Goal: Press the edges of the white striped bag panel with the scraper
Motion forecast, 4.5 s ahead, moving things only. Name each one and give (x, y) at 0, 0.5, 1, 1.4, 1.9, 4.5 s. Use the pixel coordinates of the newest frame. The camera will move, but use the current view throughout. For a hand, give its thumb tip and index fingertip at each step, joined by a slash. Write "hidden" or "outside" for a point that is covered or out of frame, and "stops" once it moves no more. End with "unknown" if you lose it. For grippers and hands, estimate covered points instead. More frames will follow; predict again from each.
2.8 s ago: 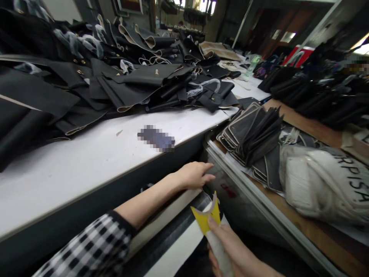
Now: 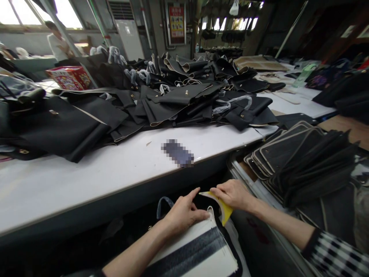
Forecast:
yellow scraper: (224, 208) (220, 209) (221, 220) (217, 219) (138, 235) (137, 245)
bag with white striped panel: (196, 248) (197, 246) (193, 254) (169, 273) (154, 275) (149, 265)
left hand: (209, 216)/(199, 189) (207, 214)/(207, 214) (208, 213)/(202, 219) (196, 216)/(192, 218) (119, 251)/(132, 257) outside/(109, 259)
right hand: (211, 188)/(221, 200) (201, 196)/(213, 198) (202, 199)/(213, 207) (198, 202)/(208, 208) (117, 225)/(139, 224) (95, 264)/(122, 253)

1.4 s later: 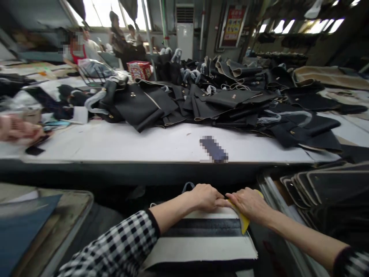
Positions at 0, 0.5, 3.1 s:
yellow scraper: (244, 216) (179, 197) (176, 204)
bag with white striped panel: (199, 233) (186, 229) (189, 218)
left hand: (230, 203)/(222, 204) (164, 202)/(169, 211) (149, 207)/(158, 203)
right hand: (230, 195)/(235, 205) (167, 183)/(179, 191) (150, 202)/(164, 205)

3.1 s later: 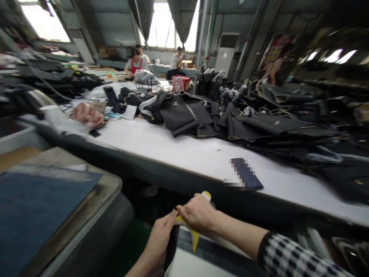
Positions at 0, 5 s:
yellow scraper: (195, 229) outside
bag with white striped panel: (213, 254) (228, 274)
left hand: (173, 225)/(178, 223) (202, 243)/(201, 223)
right hand: (171, 219)/(181, 226) outside

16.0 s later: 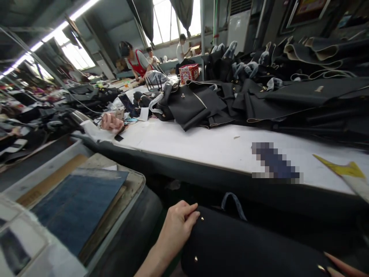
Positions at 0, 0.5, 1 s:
bag with white striped panel: (248, 242) (257, 273) outside
black panel with gold studs: (254, 250) (260, 272) outside
left hand: (199, 211)/(203, 211) (193, 225)/(192, 204) (185, 262)/(192, 245)

